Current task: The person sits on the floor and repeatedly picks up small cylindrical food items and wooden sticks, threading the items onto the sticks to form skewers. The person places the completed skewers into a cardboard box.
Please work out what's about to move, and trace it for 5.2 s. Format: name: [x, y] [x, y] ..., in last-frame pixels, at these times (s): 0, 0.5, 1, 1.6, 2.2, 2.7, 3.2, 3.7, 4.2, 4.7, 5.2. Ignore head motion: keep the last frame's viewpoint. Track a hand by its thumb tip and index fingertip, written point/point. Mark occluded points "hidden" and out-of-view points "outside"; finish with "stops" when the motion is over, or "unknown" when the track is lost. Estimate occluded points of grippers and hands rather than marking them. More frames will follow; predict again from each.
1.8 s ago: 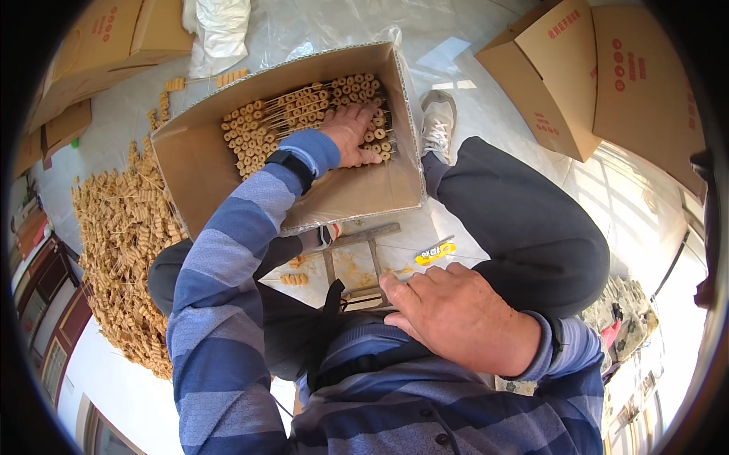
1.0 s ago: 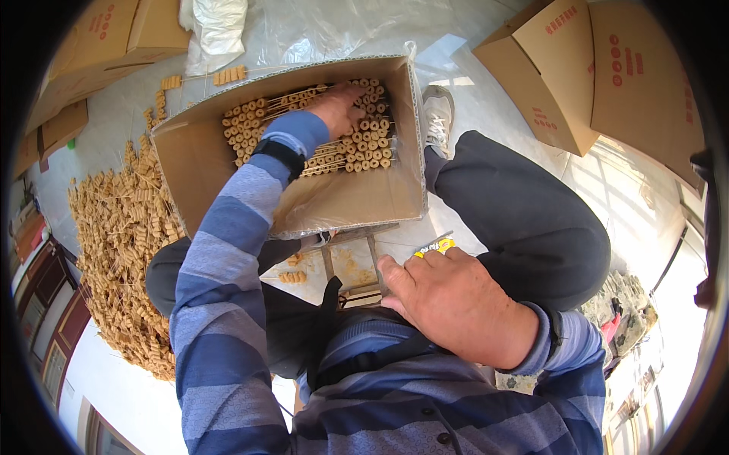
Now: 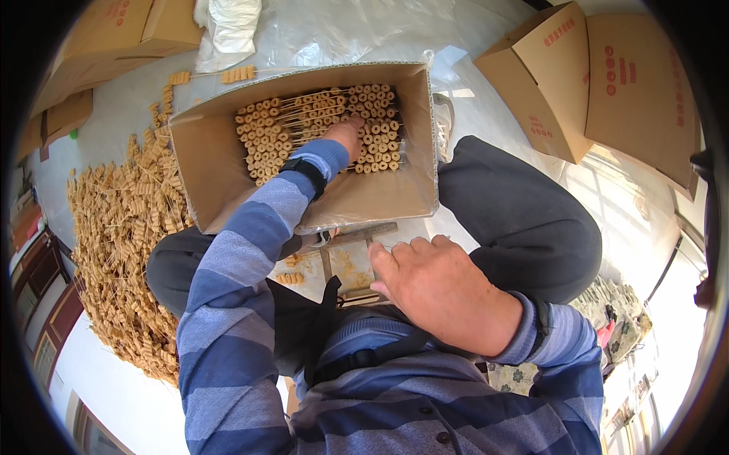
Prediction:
open cardboard box: [308, 148] [286, 136] stops
bunch of tan roll skewers: hidden hidden hidden hidden hidden hidden [225, 229] [171, 314] [167, 387] [191, 419] [131, 374]
left hand: [358, 143]/[359, 123] [362, 144]/[366, 123] [116, 274]/[105, 245] [271, 290]/[272, 285] [217, 247]/[195, 253] [222, 232]/[215, 236] [230, 233]/[234, 243] [188, 314]/[202, 312] [214, 410]/[244, 409] [245, 435]/[271, 424] [196, 415]/[216, 404]
right hand: [399, 280]/[392, 255] [375, 268]/[382, 246] [357, 240]/[365, 219] [351, 256]/[358, 235] [360, 247]/[365, 228] [356, 250]/[364, 229] [365, 246]/[372, 226] [265, 274]/[267, 255] [201, 410]/[204, 384] [198, 423]/[202, 402] [171, 387]/[169, 372]

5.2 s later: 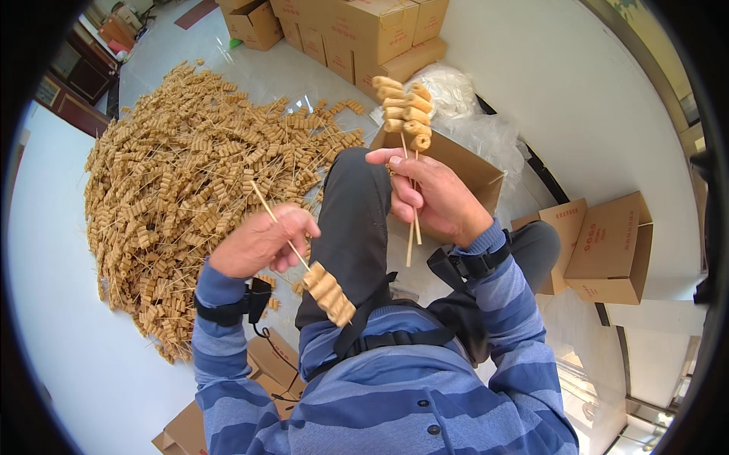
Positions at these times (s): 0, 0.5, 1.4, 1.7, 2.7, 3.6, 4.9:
bunch of tan roll skewers: [404, 125] [368, 182] [400, 147] [409, 140] [404, 167] [405, 192] [378, 219]
left hand: [303, 211]/[312, 234] [367, 241]/[368, 222] [291, 236]/[296, 243] [308, 232]/[311, 232] [275, 237]/[275, 235] [398, 265]/[405, 284] [316, 191]/[360, 177]
right hand: [397, 158]/[371, 162] [372, 202]/[350, 218] [402, 173]/[384, 185] [416, 164]/[396, 177] [403, 191]/[381, 203] [397, 225]/[376, 235] [393, 245]/[374, 257]

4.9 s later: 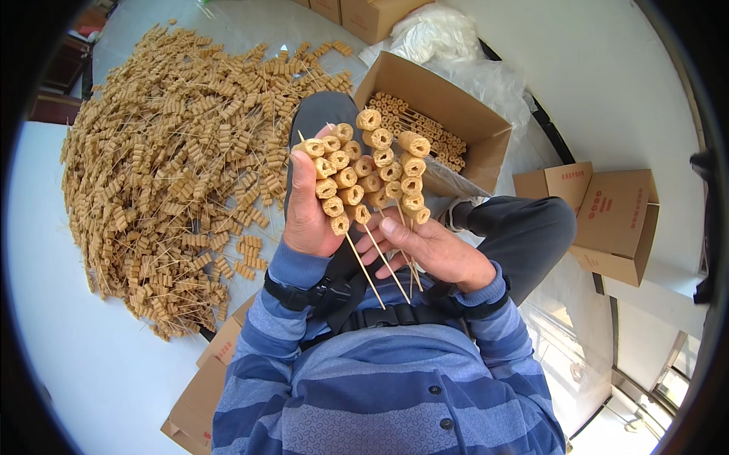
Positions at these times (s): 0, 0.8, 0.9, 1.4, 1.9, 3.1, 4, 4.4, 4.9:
bunch of tan roll skewers: [364, 182] [337, 186] [336, 188] [352, 196] [347, 193] [341, 193] [335, 171] [371, 154] [466, 128]
left hand: [283, 153]/[342, 129] [270, 150]/[348, 120] [266, 151]/[348, 120] [279, 168]/[364, 142] [293, 157]/[357, 148] [265, 167]/[354, 139] [276, 168]/[350, 132] [337, 164]/[367, 132] [457, 142]/[478, 106]
right hand: [385, 215]/[361, 225] [432, 195]/[405, 230] [428, 198]/[401, 233] [400, 211]/[382, 255] [417, 194]/[421, 195] [383, 227]/[392, 213] [328, 210]/[334, 139] [355, 194]/[383, 121] [433, 192]/[448, 167]

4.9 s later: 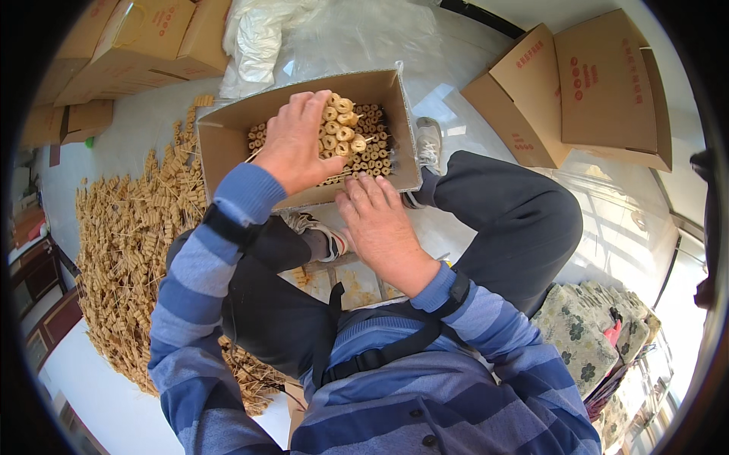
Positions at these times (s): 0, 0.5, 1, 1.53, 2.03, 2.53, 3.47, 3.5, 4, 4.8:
open cardboard box: [308, 142] [312, 147] [310, 147] [310, 154] [311, 159] [310, 162] [299, 148] stops
bunch of tan roll skewers: [333, 130] [364, 126] [362, 129] [365, 132] [362, 131] [364, 132] [367, 132] [367, 132] [352, 134] hidden
left hand: [335, 154]/[326, 90] [363, 137]/[375, 100] [373, 140]/[374, 104] [369, 148]/[374, 117] [333, 136]/[332, 118] [348, 139]/[342, 131] [350, 138]/[347, 132] [349, 138]/[347, 132] [232, 138]/[237, 119] [250, 307]/[239, 304]
right hand: [347, 227]/[344, 192] [366, 219]/[363, 191] [360, 220]/[360, 194] [360, 224]/[356, 199] [357, 223]/[353, 207] [354, 223]/[351, 212] [349, 222]/[346, 214] [349, 222]/[346, 214] [359, 208]/[350, 197] [309, 225]/[307, 214]

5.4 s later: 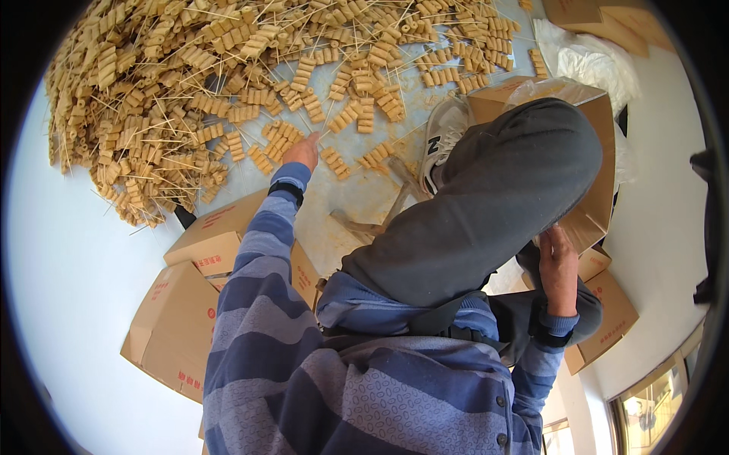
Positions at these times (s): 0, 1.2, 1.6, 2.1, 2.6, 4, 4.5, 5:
bunch of tan roll skewers: [319, 119] [324, 107] [332, 107] [469, 142] [655, 204] [635, 179] stops
left hand: [314, 146]/[315, 136] [325, 131]/[316, 126] [338, 137]/[333, 137] [449, 242]/[450, 244] [357, 114]/[347, 109] [355, 89]/[338, 77] [367, 110]/[353, 111] [354, 117]/[344, 122]
right hand: [545, 233]/[547, 224] [546, 244]/[547, 236] [583, 246]/[576, 230] [426, 236]/[404, 213] [614, 219]/[584, 192] [600, 221]/[570, 203] [596, 220]/[564, 202] [598, 216]/[570, 199]

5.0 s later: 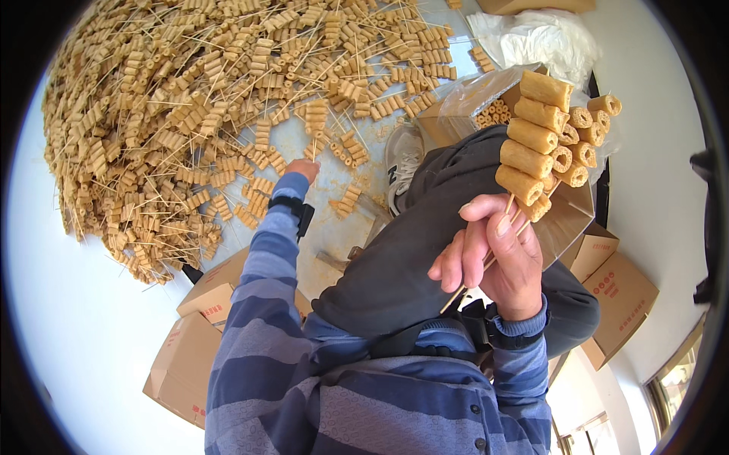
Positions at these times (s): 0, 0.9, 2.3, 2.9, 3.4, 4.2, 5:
bunch of tan roll skewers: [549, 148] [545, 247] [506, 298] [506, 301] [509, 308] [489, 292] [482, 288]
left hand: [320, 163]/[313, 170] [475, 337]/[472, 334] [497, 255]/[544, 240] [504, 291]/[551, 248] [496, 316]/[558, 251] [461, 282]/[559, 244] [434, 280]/[532, 234]
right hand: [510, 215]/[462, 207] [520, 319]/[476, 326] [524, 332]/[489, 319] [515, 323]/[523, 296] [520, 322]/[521, 311] [507, 316]/[513, 305] [475, 336]/[477, 313]

